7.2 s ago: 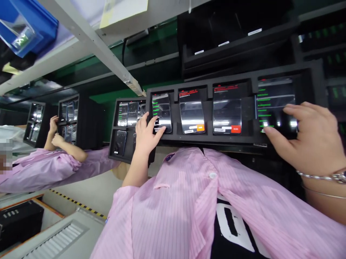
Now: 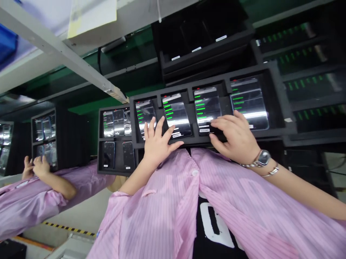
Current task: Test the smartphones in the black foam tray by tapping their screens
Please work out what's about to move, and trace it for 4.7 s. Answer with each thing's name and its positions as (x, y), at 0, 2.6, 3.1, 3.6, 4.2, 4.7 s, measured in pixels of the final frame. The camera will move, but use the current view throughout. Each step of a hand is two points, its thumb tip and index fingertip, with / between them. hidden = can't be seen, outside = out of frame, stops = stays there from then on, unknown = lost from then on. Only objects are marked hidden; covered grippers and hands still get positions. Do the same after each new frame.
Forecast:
black smartphone: (176, 116) (176, 116) (164, 109) (148, 101) (179, 115) (179, 115)
black smartphone: (208, 109) hidden (214, 105) (206, 107) (208, 110) (208, 110)
left hand: (184, 143)/(175, 126) (172, 102)/(163, 100) unknown

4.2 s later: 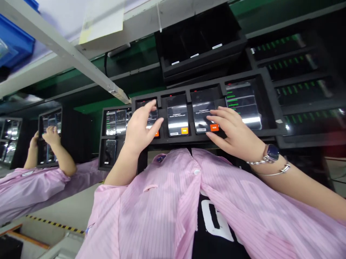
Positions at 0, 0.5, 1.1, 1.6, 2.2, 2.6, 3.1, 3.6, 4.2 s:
left hand: (162, 120)/(157, 102) (150, 140)/(142, 128) (155, 135)/(152, 127) (146, 141)/(144, 136) (176, 142)/(172, 129) (173, 139)/(169, 127) (173, 139)/(171, 131) stops
right hand: (207, 134)/(204, 119) (209, 127)/(211, 127) (213, 126)/(213, 126) (208, 129)/(215, 130) (214, 128)/(212, 132) (214, 128)/(211, 131) stops

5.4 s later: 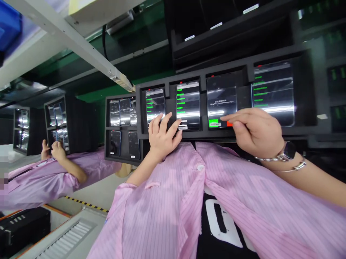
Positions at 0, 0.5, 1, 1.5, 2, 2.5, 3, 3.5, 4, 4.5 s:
left hand: (180, 131)/(179, 120) (180, 130)/(179, 119) (187, 130)/(181, 115) (186, 123)/(178, 106) (166, 121)/(152, 104) (156, 113)/(146, 101) (164, 66)/(160, 75) (194, 57)/(193, 56) (152, 119)/(140, 107) (152, 121)/(145, 112)
right hand: (232, 123)/(225, 124) (232, 125)/(225, 121) (222, 121)/(220, 109) (225, 118)/(219, 104) (225, 118)/(220, 108) (232, 104)/(230, 89) (198, 62)/(203, 74) (214, 41)/(204, 49) (230, 122)/(223, 113) (209, 126)/(203, 117)

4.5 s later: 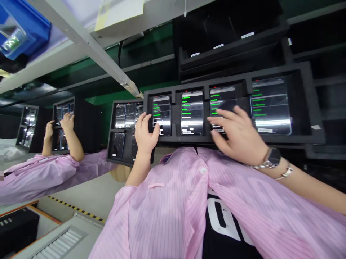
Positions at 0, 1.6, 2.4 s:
left hand: (157, 124)/(151, 116) (168, 143)/(157, 127) (161, 129)/(152, 120)
right hand: (212, 131)/(207, 122) (264, 143)/(256, 125) (232, 131)/(226, 125)

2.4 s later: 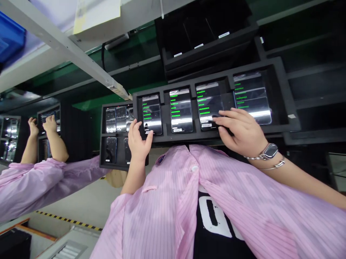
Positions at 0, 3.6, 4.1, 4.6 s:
black foam tray with four slots: (208, 106) outside outside (316, 72)
black smartphone: (152, 114) outside (335, 5) (300, 26)
black smartphone: (181, 110) outside outside (311, 54)
black smartphone: (210, 106) outside outside (322, 82)
left hand: (151, 131)/(142, 122) (197, 107)/(189, 87) (164, 118)/(161, 105) (157, 114)/(156, 101)
right hand: (218, 127)/(213, 122) outside unknown

